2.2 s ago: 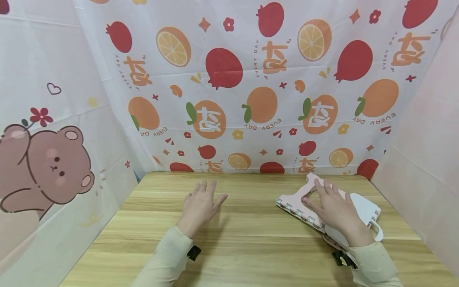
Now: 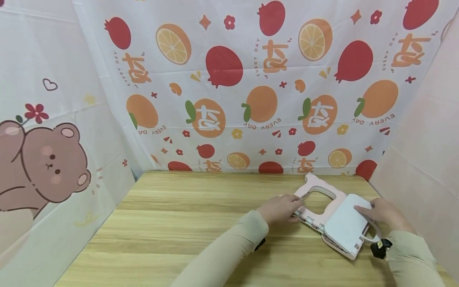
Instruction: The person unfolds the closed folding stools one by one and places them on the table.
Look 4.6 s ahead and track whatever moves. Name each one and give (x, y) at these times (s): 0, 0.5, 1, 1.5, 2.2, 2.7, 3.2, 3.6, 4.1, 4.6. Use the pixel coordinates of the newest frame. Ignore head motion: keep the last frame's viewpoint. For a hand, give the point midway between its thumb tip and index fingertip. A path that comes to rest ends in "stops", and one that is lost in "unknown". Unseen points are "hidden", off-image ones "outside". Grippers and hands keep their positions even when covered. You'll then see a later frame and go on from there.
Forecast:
pink and white folding stool: (331, 213) (331, 212) (325, 213) (313, 215) (290, 217) (278, 218) (269, 220) (264, 221) stops
left hand: (290, 216) (289, 219) (284, 218) (270, 221) (247, 226) (233, 228) (224, 229) (220, 229) (222, 228) (226, 230)
right hand: (352, 210) (353, 211) (343, 212) (329, 210) (307, 210) (293, 214) (285, 217) (280, 216) (287, 214) (300, 235)

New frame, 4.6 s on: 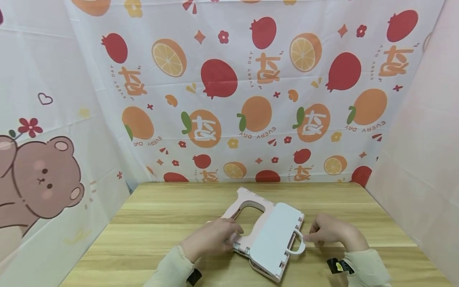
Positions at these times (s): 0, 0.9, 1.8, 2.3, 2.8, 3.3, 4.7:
pink and white folding stool: (264, 230) (265, 230) (270, 222) (273, 213) (274, 210) (275, 209) (264, 208)
left hand: (224, 241) (225, 245) (234, 246) (241, 242) (247, 242) (253, 246) (257, 236)
right hand: (298, 243) (293, 244) (297, 219) (297, 199) (298, 186) (294, 181) (266, 197)

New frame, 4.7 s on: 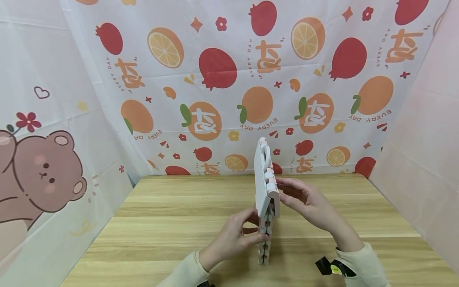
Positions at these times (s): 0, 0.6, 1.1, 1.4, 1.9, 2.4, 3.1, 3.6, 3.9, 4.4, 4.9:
left hand: (257, 229) (255, 231) (255, 241) (255, 241) (253, 240) (246, 241) (238, 240) (234, 239) (231, 239) stops
right hand: (266, 191) (258, 227) (255, 230) (254, 230) (258, 230) (262, 230) (270, 227) (273, 224) (276, 223) (277, 222) (273, 224)

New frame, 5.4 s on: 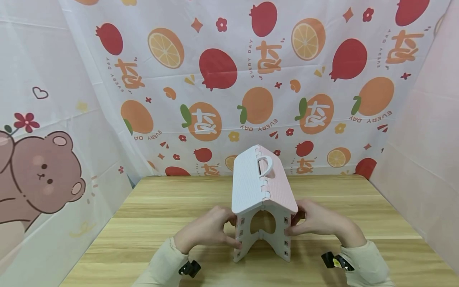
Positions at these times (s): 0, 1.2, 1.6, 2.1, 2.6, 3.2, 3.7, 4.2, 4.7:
left hand: (231, 239) (219, 180) (232, 173) (239, 177) stops
right hand: (272, 226) (279, 183) (267, 181) (264, 182) stops

